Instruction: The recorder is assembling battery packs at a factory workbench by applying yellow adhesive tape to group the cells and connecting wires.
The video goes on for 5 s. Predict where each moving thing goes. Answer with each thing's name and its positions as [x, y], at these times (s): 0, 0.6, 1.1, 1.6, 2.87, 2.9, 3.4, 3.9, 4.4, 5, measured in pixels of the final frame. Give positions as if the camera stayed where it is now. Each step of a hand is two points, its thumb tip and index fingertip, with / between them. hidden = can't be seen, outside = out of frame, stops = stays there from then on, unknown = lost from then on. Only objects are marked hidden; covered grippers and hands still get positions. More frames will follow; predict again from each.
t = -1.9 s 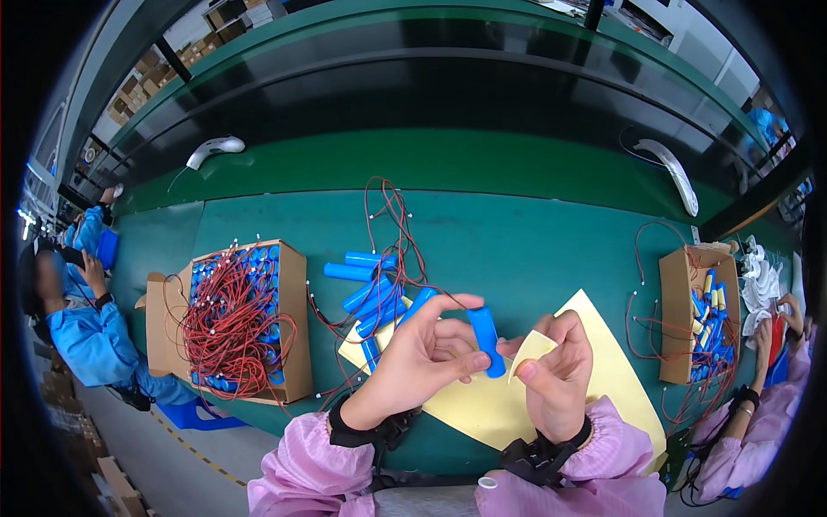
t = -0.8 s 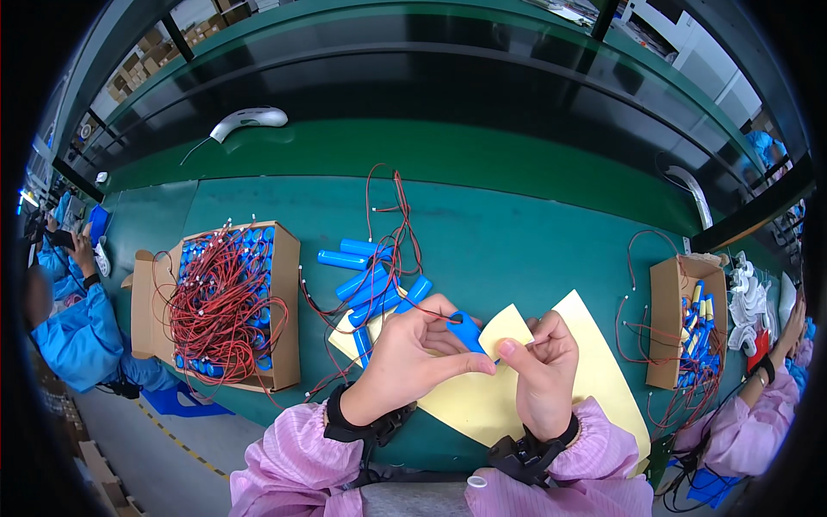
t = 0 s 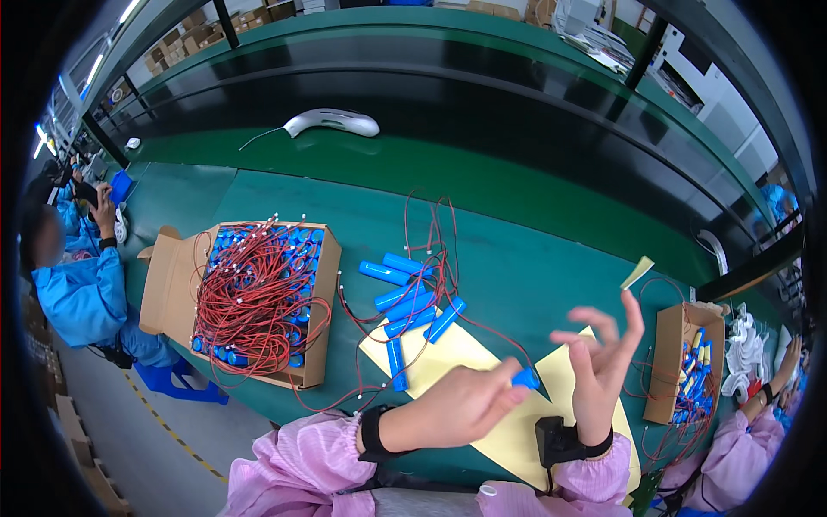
blue battery cell with wires: [523, 379] [543, 441] [558, 460] [637, 411] hidden hidden hidden hidden hidden hidden
blue battery cell with wires: [445, 319] [445, 319] [445, 319] [445, 319] [472, 348] [472, 350] [469, 326] [621, 334] [569, 300] [530, 339]
small yellow adhesive tape piece: [637, 273] [709, 280] [718, 300] [746, 340] [705, 310] [702, 313] [662, 342] [649, 347] [695, 316] [559, 349]
left hand: [523, 394]/[514, 377] [535, 455]/[530, 434] [543, 461]/[532, 454] [508, 415]/[500, 375] [471, 353]/[492, 347] [470, 355]/[491, 349] [493, 348]/[479, 338] [638, 361]/[629, 335] [577, 289]/[578, 302] [525, 349]/[531, 316]
right hand: [568, 346]/[614, 297] [673, 361]/[708, 305] [692, 370]/[725, 325] [728, 360]/[752, 345] [700, 333]/[721, 310] [696, 334]/[717, 311] [654, 329]/[680, 330] [646, 347]/[672, 339] [684, 367]/[695, 342] [571, 359]/[564, 361]

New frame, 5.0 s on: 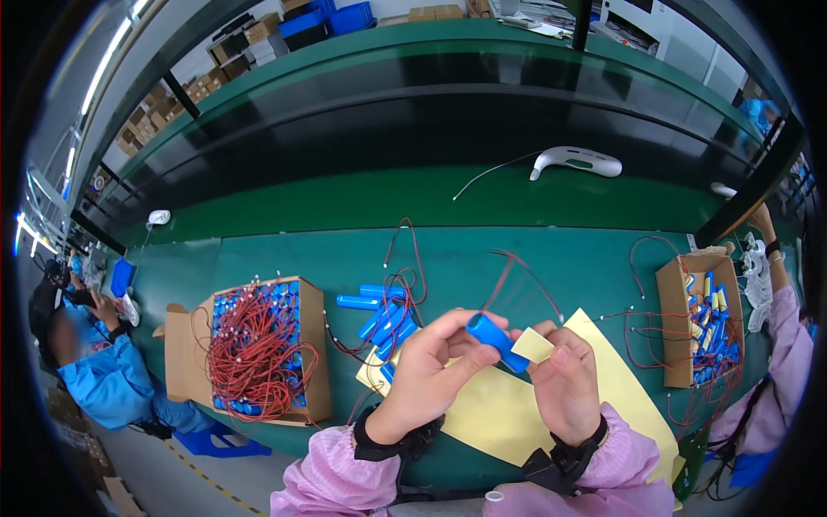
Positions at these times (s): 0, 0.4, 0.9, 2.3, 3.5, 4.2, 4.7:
blue battery cell with wires: [498, 343] [502, 341] [506, 343] [572, 383] hidden hidden hidden
long yellow tape backing sheet: [488, 414] [488, 414] [488, 414] [488, 414] [471, 409] [489, 391] [547, 350]
left hand: [496, 353]/[498, 319] [493, 356]/[493, 314] [497, 355]/[494, 311] [522, 399]/[547, 335] [444, 473]/[459, 434] [422, 458]/[420, 412] [465, 439]/[464, 402]
right hand: [547, 353]/[541, 356] [539, 352]/[535, 354] [536, 352]/[536, 352] [671, 361]/[662, 398] [520, 431]/[534, 383] [574, 423]/[580, 411] [599, 375]/[605, 355]

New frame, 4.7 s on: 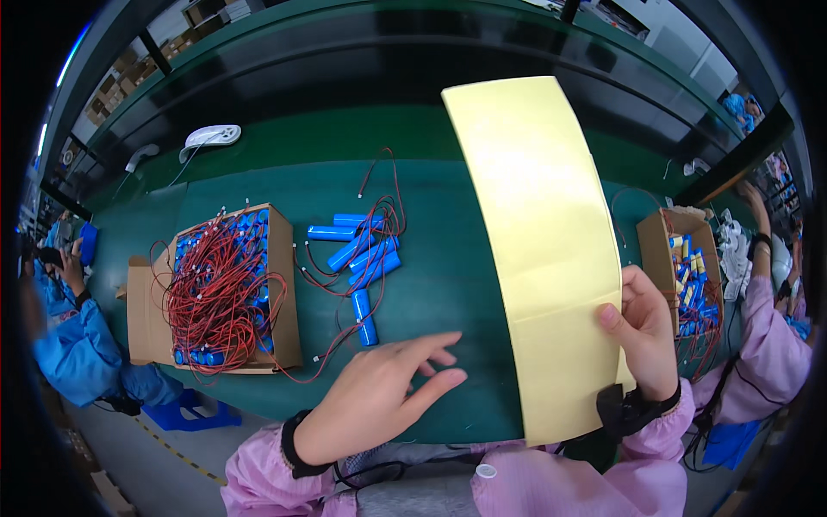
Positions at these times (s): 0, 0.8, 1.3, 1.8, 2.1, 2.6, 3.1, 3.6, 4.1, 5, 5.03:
blue battery cell with wires: [364, 317] [364, 317] [364, 317] [364, 317] [364, 317] [364, 317] [364, 317] [364, 317] [364, 317] [381, 338] [385, 328]
long yellow tape backing sheet: [549, 265] [533, 272] [534, 279] [532, 286] [535, 295] [508, 323] [492, 299] stops
yellow tape strip with white underside: hidden hidden hidden [603, 327] [620, 311] [539, 333] [520, 330] [534, 322] [568, 281] [554, 297] [556, 299]
left hand: [453, 382]/[449, 339] [509, 342]/[510, 347] [512, 346]/[519, 353] [492, 334]/[484, 341] [494, 336]/[481, 345] [514, 437]/[514, 415] [530, 409]/[538, 350] [529, 400]/[537, 343] [460, 364]/[431, 343] [387, 337]/[361, 290] [393, 331]/[365, 280]
right hand: [595, 308]/[599, 289] [557, 364]/[518, 362] [552, 367]/[535, 366] [632, 306]/[634, 311] [648, 285]/[658, 287] [560, 332]/[544, 329] [543, 333]/[518, 320] [538, 334]/[543, 295] [552, 308]/[594, 250] [549, 300]/[568, 282] [552, 301]/[570, 282]

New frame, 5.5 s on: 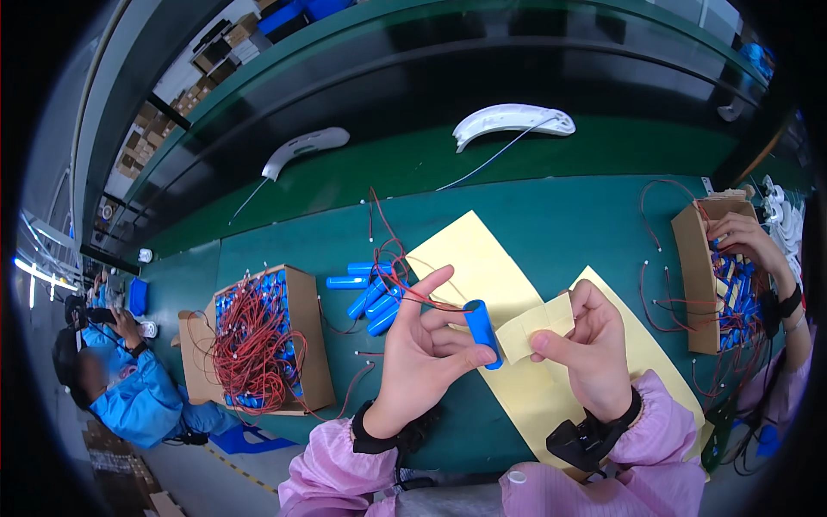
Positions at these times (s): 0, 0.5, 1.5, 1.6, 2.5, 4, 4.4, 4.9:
blue battery cell with wires: [483, 333] [485, 339] [518, 379] [517, 380] [529, 385] hidden hidden hidden
blue battery cell with wires: [385, 319] [385, 319] [385, 319] [385, 319] [385, 319] [395, 314] [294, 337] [326, 283]
yellow tape strip with white underside: [535, 327] [531, 330] [612, 333] [607, 341] [577, 343] [450, 240] [452, 307] [387, 329]
left hand: [492, 352]/[443, 270] [491, 359]/[454, 278] [510, 365]/[495, 293] [512, 371]/[494, 294] [520, 400]/[500, 300] [400, 326]/[386, 310] [285, 318]/[323, 332] [345, 310]/[364, 261]
right hand: [532, 337]/[572, 319] [525, 340]/[565, 323] [563, 364]/[620, 307] [558, 370]/[617, 313] [530, 396]/[590, 321] [477, 302]/[492, 216] [462, 344]/[498, 268] [399, 353]/[428, 302]

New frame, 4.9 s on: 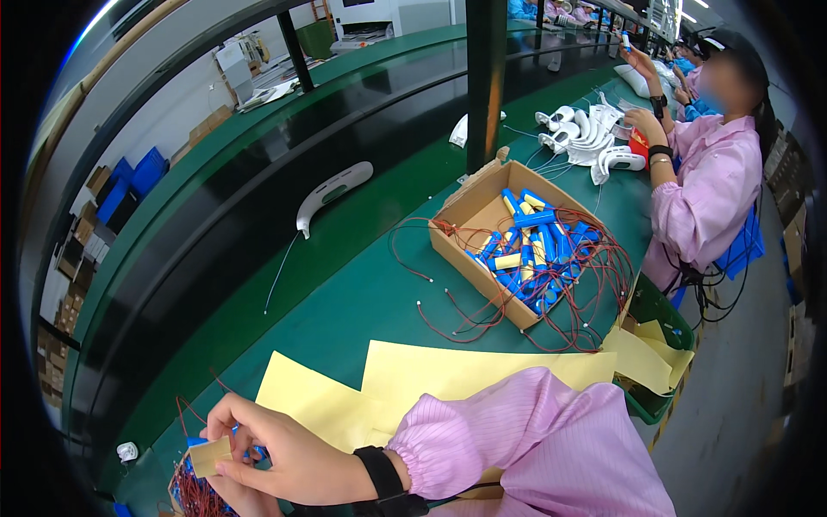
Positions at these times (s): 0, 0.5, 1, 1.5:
blue battery cell with wires: [198, 446] [267, 453] [260, 444] [237, 464]
yellow tape strip with white underside: [211, 456] [273, 428] [274, 425] [304, 496]
left hand: [218, 458]/[218, 424] [264, 453]/[253, 436] [259, 444]/[254, 429] [265, 477]/[251, 447]
right hand: [225, 467]/[222, 436] [281, 438]/[283, 414] [280, 436]/[287, 416] [313, 509]/[314, 477]

